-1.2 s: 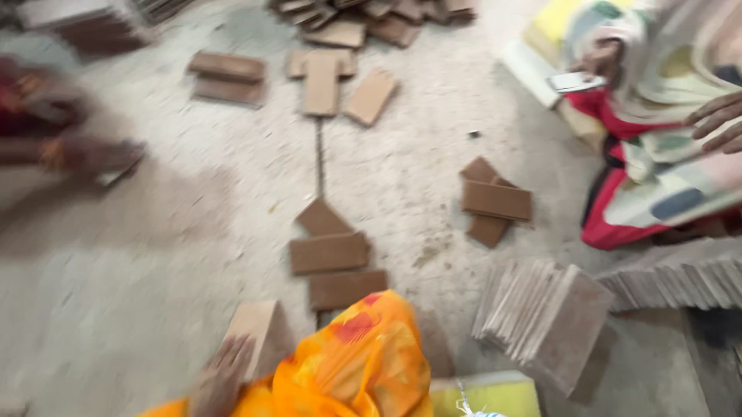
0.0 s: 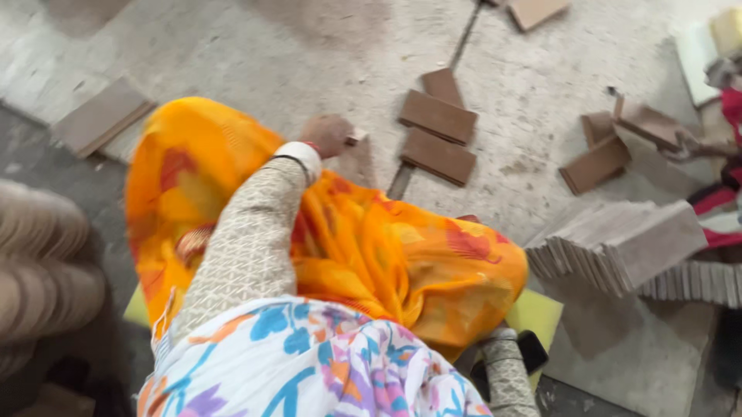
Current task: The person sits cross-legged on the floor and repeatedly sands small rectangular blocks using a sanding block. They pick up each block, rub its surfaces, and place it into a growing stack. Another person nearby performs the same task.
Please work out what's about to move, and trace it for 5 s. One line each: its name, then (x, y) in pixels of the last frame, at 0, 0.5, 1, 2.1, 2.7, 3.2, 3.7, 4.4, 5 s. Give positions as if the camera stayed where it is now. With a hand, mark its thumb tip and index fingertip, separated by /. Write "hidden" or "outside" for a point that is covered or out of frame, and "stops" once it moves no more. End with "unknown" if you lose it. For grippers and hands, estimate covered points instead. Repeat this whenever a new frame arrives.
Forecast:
brown rectangular block: (352, 140) (364, 127) (362, 128) (345, 157) (364, 139) (371, 146) (364, 146) (363, 152) (379, 150)
small piece of sandpaper: hidden hidden (556, 218) (363, 153) (375, 120) (384, 130) (376, 127) (374, 132) (390, 134)
left hand: (349, 136)/(349, 137) (361, 131)/(357, 126) (350, 138)/(350, 130) (340, 160)/(355, 147) (362, 138)/(371, 125) (373, 144)/(381, 133) (365, 144)/(371, 133) (367, 150)/(375, 135) (375, 152)/(385, 142)
right hand: (467, 308)/(462, 300) (467, 327)/(462, 316) (511, 244)/(517, 226) (361, 155)/(361, 156) (365, 208)/(386, 195) (325, 237)/(332, 232) (365, 218)/(382, 220) (350, 239)/(352, 239) (346, 225)/(332, 216)

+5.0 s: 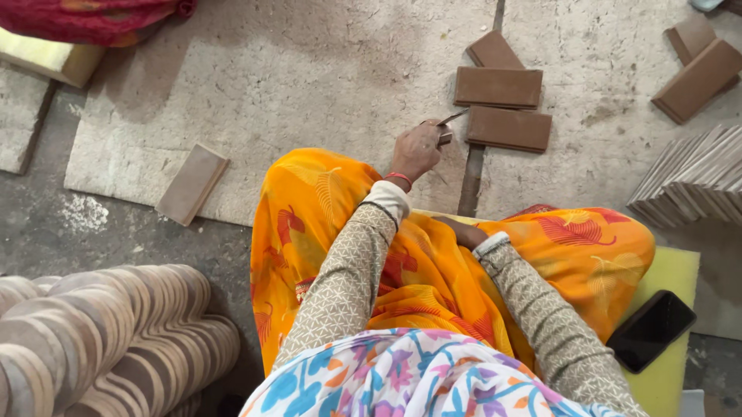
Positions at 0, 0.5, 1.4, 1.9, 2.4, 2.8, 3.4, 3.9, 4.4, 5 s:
brown rectangular block: (444, 138) (422, 159) (418, 155) (405, 140) (385, 158) (406, 149) (411, 144) (400, 146) (400, 142) (403, 140)
small piece of sandpaper: (452, 118) (432, 145) (444, 126) (446, 131) (420, 150) (431, 130) (440, 113) (418, 135) hidden hidden
left hand: (440, 141)/(448, 128) (411, 163)/(422, 154) (408, 164)/(412, 142) (384, 152)/(393, 137) (375, 166)/(380, 156) (424, 150)/(422, 149) (420, 142)/(427, 131) (413, 144)/(416, 140) (411, 136)/(414, 131) (396, 126)/(410, 127)
right hand: (429, 222)/(411, 216) (465, 150)/(458, 113) (442, 136)/(439, 123) (443, 148)/(444, 111) (411, 160)/(414, 131) (435, 162)/(433, 121) (434, 146)/(438, 105) (437, 154)/(436, 116) (401, 152)/(417, 117) (402, 153)/(408, 116)

